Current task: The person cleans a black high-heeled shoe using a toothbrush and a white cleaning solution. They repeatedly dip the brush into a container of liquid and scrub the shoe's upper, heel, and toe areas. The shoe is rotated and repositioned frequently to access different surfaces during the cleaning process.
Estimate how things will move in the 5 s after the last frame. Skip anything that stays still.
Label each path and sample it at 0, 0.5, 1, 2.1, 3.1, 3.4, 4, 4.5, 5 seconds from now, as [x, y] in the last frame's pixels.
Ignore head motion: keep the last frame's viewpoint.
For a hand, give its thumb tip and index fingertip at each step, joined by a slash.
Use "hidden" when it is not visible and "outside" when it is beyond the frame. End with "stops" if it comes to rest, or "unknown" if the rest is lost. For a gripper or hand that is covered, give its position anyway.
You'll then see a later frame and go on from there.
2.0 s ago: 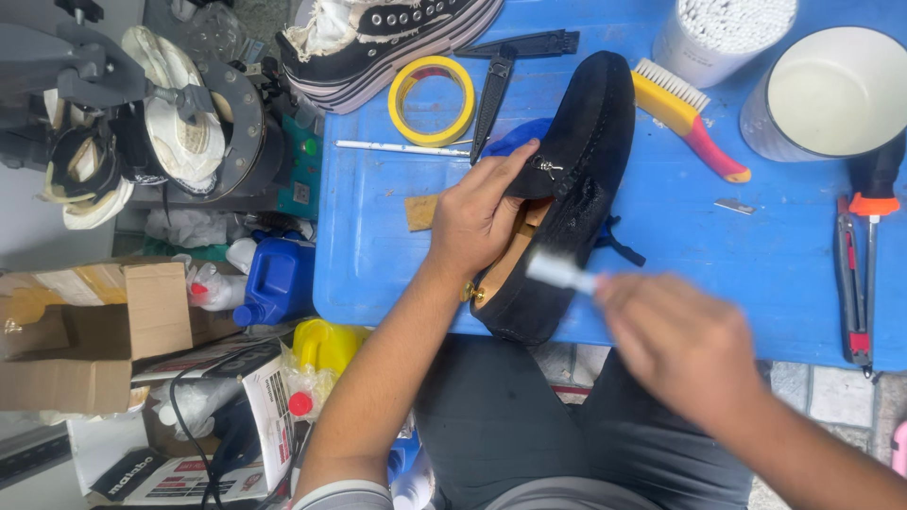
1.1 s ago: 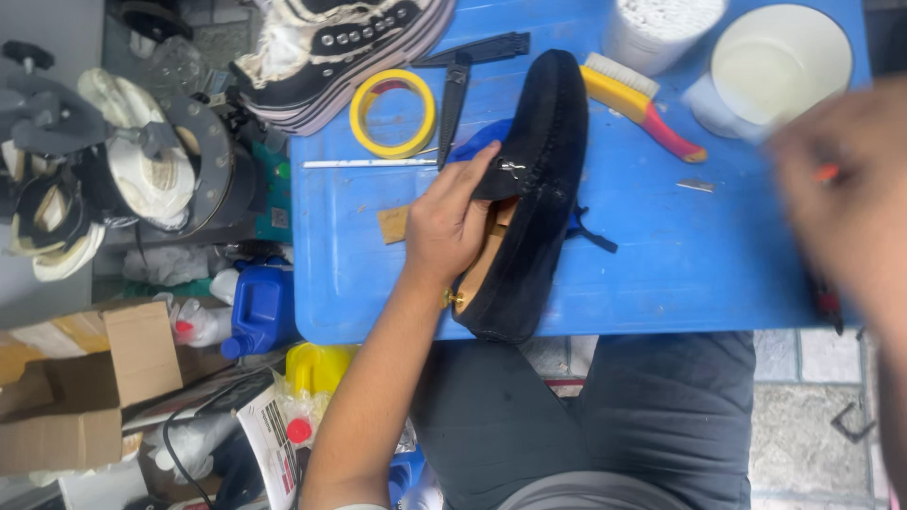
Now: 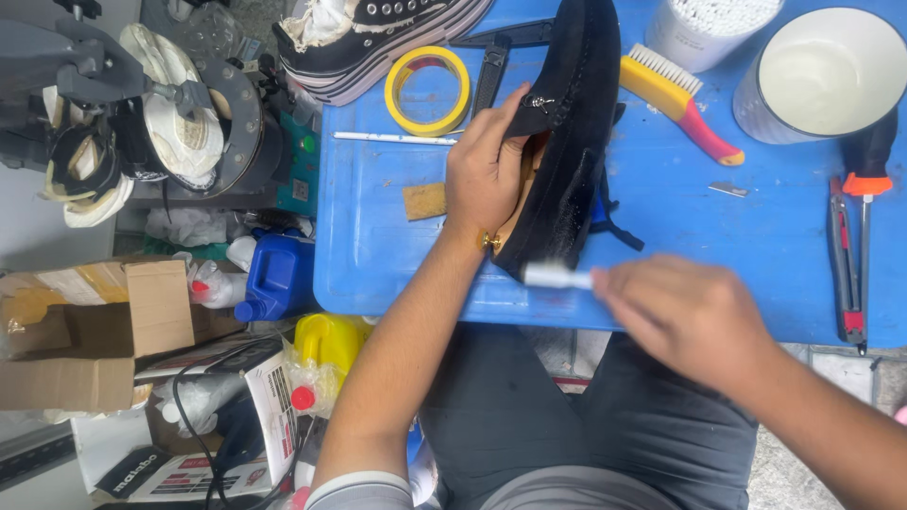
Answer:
white toothbrush: [578, 279] [631, 206] [584, 259] [624, 210] [837, 92] [856, 73] [564, 271] [581, 251] [631, 197]
left hand: [528, 124]/[527, 85] [528, 127]/[530, 89] [531, 134]/[534, 84] [538, 128]/[536, 85] [543, 118]/[540, 76] [546, 132]/[540, 80] [528, 133]/[534, 76] stops
right hand: [608, 297]/[614, 288] [651, 219]/[656, 211] [611, 273]/[622, 271] [654, 221]/[659, 216] [894, 126]/[888, 112] [879, 124]/[872, 116] [609, 280]/[599, 262] [620, 257]/[625, 252] [649, 209]/[656, 207]

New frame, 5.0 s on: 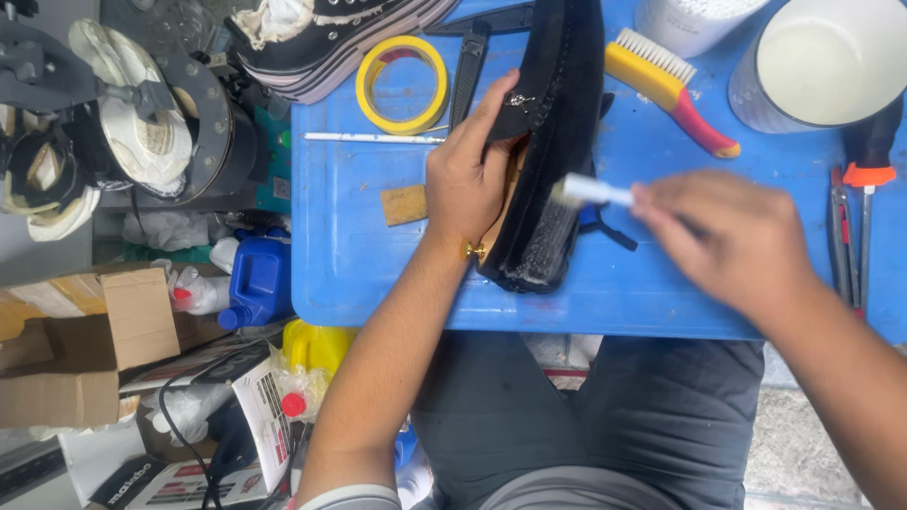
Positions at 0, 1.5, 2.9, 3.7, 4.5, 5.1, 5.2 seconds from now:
black suede loafer with wooden shoe tree: [546, 144] [545, 170] [557, 175] [552, 179] [554, 179] [566, 173] [567, 174]
white toothbrush: [618, 197] [609, 207] [675, 86] [670, 91] [642, 213] [897, 46] outside
left hand: [511, 131]/[508, 74] [520, 141]/[530, 98] [523, 155]/[541, 102] [516, 157]/[540, 103] [513, 156]/[544, 104] [523, 152]/[552, 97] [525, 150]/[555, 99]
right hand: [638, 209]/[645, 207] [621, 215]/[626, 202] [695, 114]/[711, 115] [693, 127]/[703, 118] [670, 241]/[683, 236] outside outside

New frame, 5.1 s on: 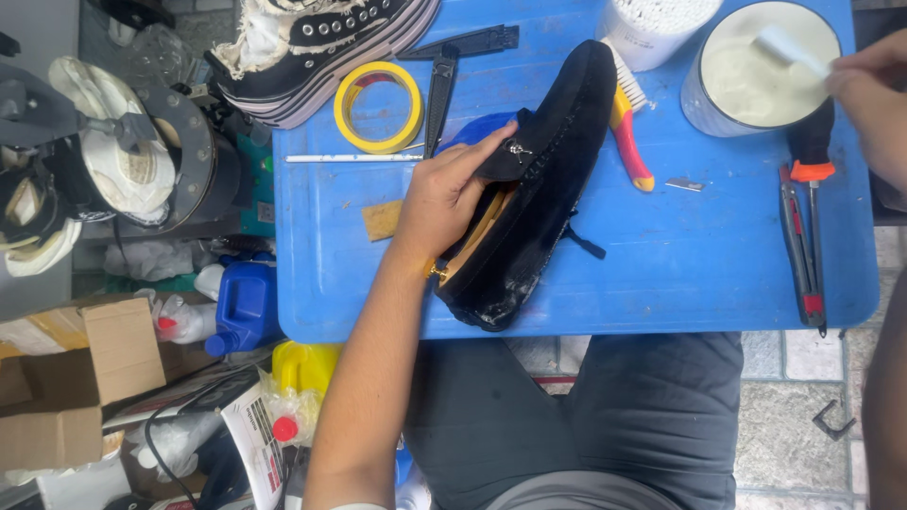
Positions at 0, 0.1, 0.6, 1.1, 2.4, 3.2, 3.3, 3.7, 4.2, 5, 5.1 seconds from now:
black suede loafer with wooden shoe tree: [530, 190] [530, 191] [494, 223] [504, 201] [490, 226] [476, 216] [478, 215] [488, 221] [500, 191] stops
white toothbrush: [813, 64] [819, 53] [601, 157] [564, 220] [768, 83] [488, 350] [512, 329] [816, 73] [677, 154] [544, 304] [560, 254]
left hand: [490, 172]/[511, 122] [491, 171]/[513, 123] [480, 240]/[513, 185] [471, 271]/[446, 254] [433, 326]/[405, 312] [392, 306]/[410, 311] [397, 299]/[411, 310] [419, 268]/[422, 290] [445, 247]/[437, 277] [450, 248]/[456, 265] [450, 251]/[456, 268]
right hand: [830, 84]/[826, 77] [848, 89]/[846, 81] [611, 179]/[614, 164] [585, 243]/[585, 231] [766, 149]/[770, 138] [525, 344]/[527, 342] [556, 331]/[554, 322] [862, 95]/[863, 77] [698, 188]/[702, 170] [574, 297]/[582, 293] [575, 282]/[584, 281]

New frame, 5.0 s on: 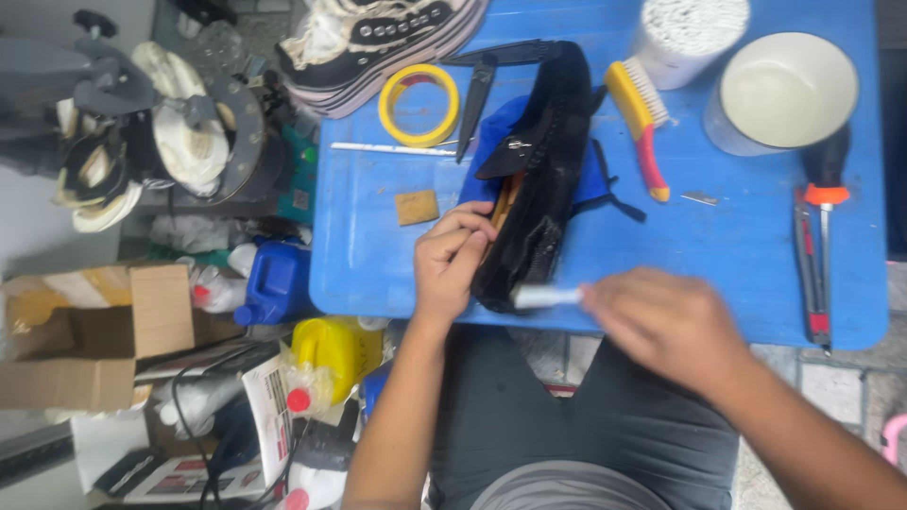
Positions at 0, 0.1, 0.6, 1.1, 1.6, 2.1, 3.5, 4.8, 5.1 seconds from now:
black suede loafer with wooden shoe tree: [536, 178] [534, 182] [539, 184] [542, 181] [539, 182] [544, 178] [543, 186] [534, 217] [533, 221]
white toothbrush: [567, 296] [587, 249] [562, 252] [569, 239] [554, 265] [822, 97] [550, 277] [635, 165] [645, 149]
left hand: [481, 237]/[485, 254] [481, 240]/[485, 257] [461, 235]/[473, 269] [477, 236]/[483, 263] [481, 250]/[485, 232] [491, 256]/[522, 203] [489, 270]/[519, 220] [455, 275]/[491, 250] [454, 282]/[490, 256]
right hand: [596, 292]/[604, 289] [598, 277]/[608, 277] [574, 275]/[587, 280] [591, 255]/[595, 247] [592, 264]/[600, 261] [864, 114]/[874, 106] [581, 278]/[588, 268] [645, 192]/[652, 187] [651, 185]/[667, 183]

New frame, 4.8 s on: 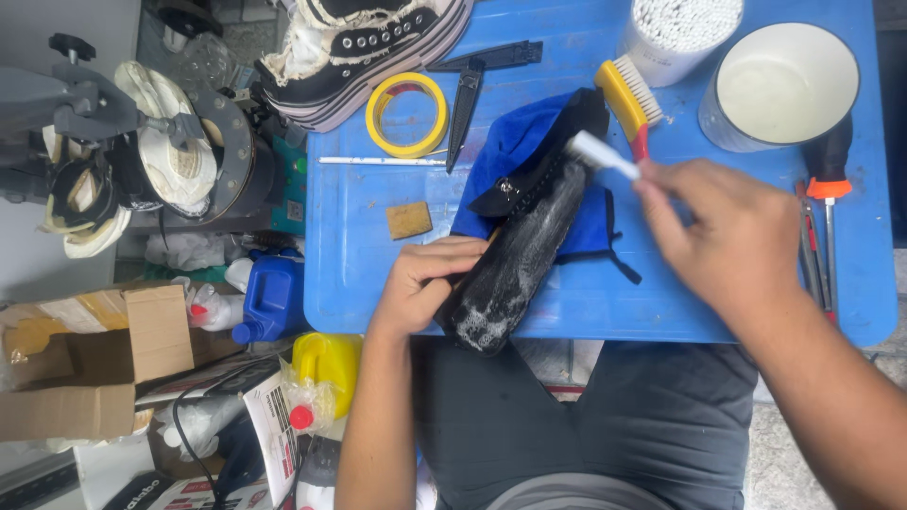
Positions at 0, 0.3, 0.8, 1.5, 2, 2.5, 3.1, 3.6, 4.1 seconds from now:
black suede loafer with wooden shoe tree: [524, 222] [524, 227] [517, 236] [508, 233] [507, 232] [508, 227] [535, 209] [546, 197] [495, 205]
white toothbrush: [624, 167] [633, 151] [827, 92] [639, 218] [651, 182] [627, 207] [636, 196] [645, 190] [629, 189]
left hand: [446, 286]/[482, 259] [445, 293]/[481, 265] [430, 275]/[457, 265] [423, 262]/[440, 256] [422, 270]/[440, 260] [431, 242]/[439, 200] [507, 269]/[492, 170] [508, 261]/[498, 159] [575, 201]/[560, 148]
right hand: [635, 195]/[642, 190] [640, 190]/[658, 186] [859, 119]/[855, 111] [659, 245]/[664, 207] [655, 229]/[654, 207] [663, 232]/[661, 199] [655, 231]/[649, 204] [661, 224]/[654, 204] [644, 229]/[636, 210]

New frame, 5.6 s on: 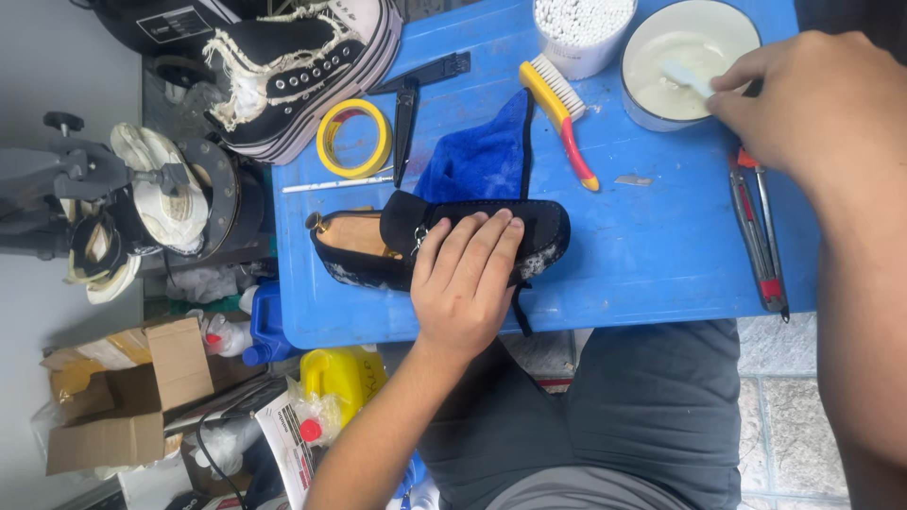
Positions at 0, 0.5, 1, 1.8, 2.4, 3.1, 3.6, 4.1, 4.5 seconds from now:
black suede loafer with wooden shoe tree: [439, 244] [442, 248] [447, 232] [450, 228] [437, 211] [443, 232] [457, 235] stops
white toothbrush: [701, 88] [597, 259] [588, 230] [604, 223] [574, 209] [540, 212] [532, 205] [500, 300] [487, 309]
left hand: [505, 257]/[512, 218] [515, 262]/[519, 236] [520, 248]/[498, 218] [526, 237]/[521, 201] [489, 229]/[458, 150] [400, 311]/[358, 258] [446, 322]/[371, 294] [464, 323]/[351, 298] [465, 319]/[347, 299]
right hand: [727, 96]/[740, 68] [637, 281]/[628, 248] [605, 273]/[597, 250] [620, 271]/[618, 242] [583, 240]/[587, 213] [553, 250]/[556, 223] [541, 245]/[543, 225] [526, 329]/[519, 302] [521, 332]/[511, 306]

